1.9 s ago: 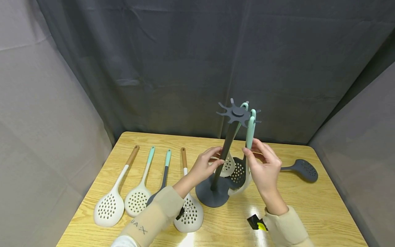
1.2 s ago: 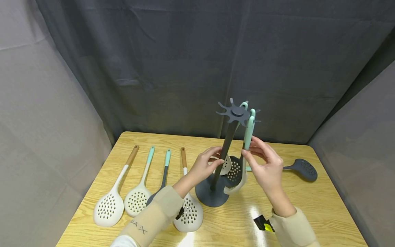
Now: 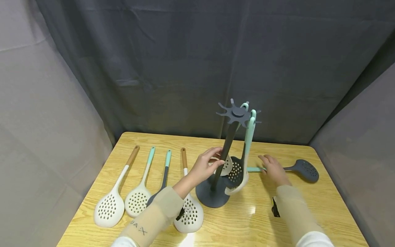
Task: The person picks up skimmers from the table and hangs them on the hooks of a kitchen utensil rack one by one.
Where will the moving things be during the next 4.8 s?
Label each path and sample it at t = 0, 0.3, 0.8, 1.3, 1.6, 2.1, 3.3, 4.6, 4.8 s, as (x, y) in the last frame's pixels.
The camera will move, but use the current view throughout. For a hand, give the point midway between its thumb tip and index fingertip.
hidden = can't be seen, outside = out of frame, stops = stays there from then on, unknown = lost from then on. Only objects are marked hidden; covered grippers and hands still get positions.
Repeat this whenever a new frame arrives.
dark gray skimmer with mint handle: (285, 169) (285, 169) (282, 169) (282, 170) (283, 171) (283, 170) (287, 154) (280, 157) (280, 159)
right hand: (263, 162) (261, 169) (260, 168) (260, 168) (261, 169) (260, 169) (275, 143) stops

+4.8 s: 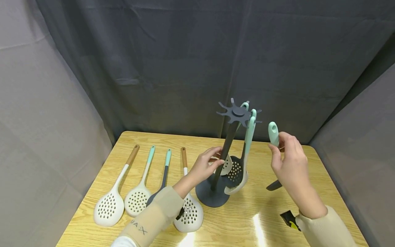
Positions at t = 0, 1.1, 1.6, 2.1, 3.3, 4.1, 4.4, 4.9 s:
dark gray skimmer with mint handle: (280, 159) (248, 171) (243, 171) (238, 167) (234, 158) stops
right hand: (277, 140) (250, 148) (248, 147) (244, 144) (242, 143) (244, 143) (252, 145) (266, 149)

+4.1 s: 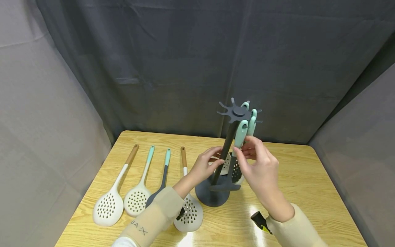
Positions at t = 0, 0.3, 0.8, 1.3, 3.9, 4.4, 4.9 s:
left hand: (230, 154) (230, 154) (229, 154) (229, 154) (229, 154) (206, 140) (193, 159)
right hand: (244, 143) (252, 145) (266, 149) (255, 163) (220, 179) unknown

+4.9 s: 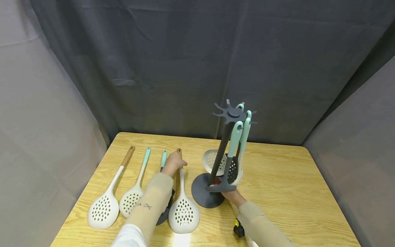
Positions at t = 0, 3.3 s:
white skimmer with wooden handle: (182, 189) (187, 145)
left hand: (190, 160) (204, 124)

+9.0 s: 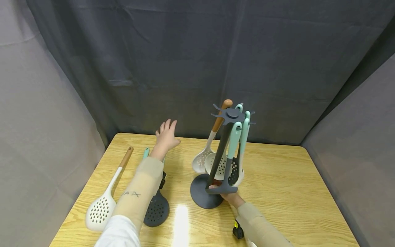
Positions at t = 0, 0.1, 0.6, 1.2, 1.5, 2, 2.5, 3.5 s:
dark gray skimmer with mint handle: (159, 189) (159, 189) (159, 189) (160, 186) (160, 186) (160, 186) (163, 183) (177, 141)
left hand: (184, 129) (181, 135) (173, 155) (171, 164) (170, 167) (170, 166) (174, 166) (191, 124)

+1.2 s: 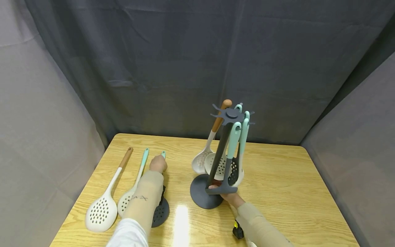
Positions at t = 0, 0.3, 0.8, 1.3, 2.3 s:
dark gray skimmer with mint handle: (160, 187) (160, 186) (160, 186) (162, 183) (177, 141)
left hand: (171, 164) (169, 167) (170, 166) (174, 166) (190, 124)

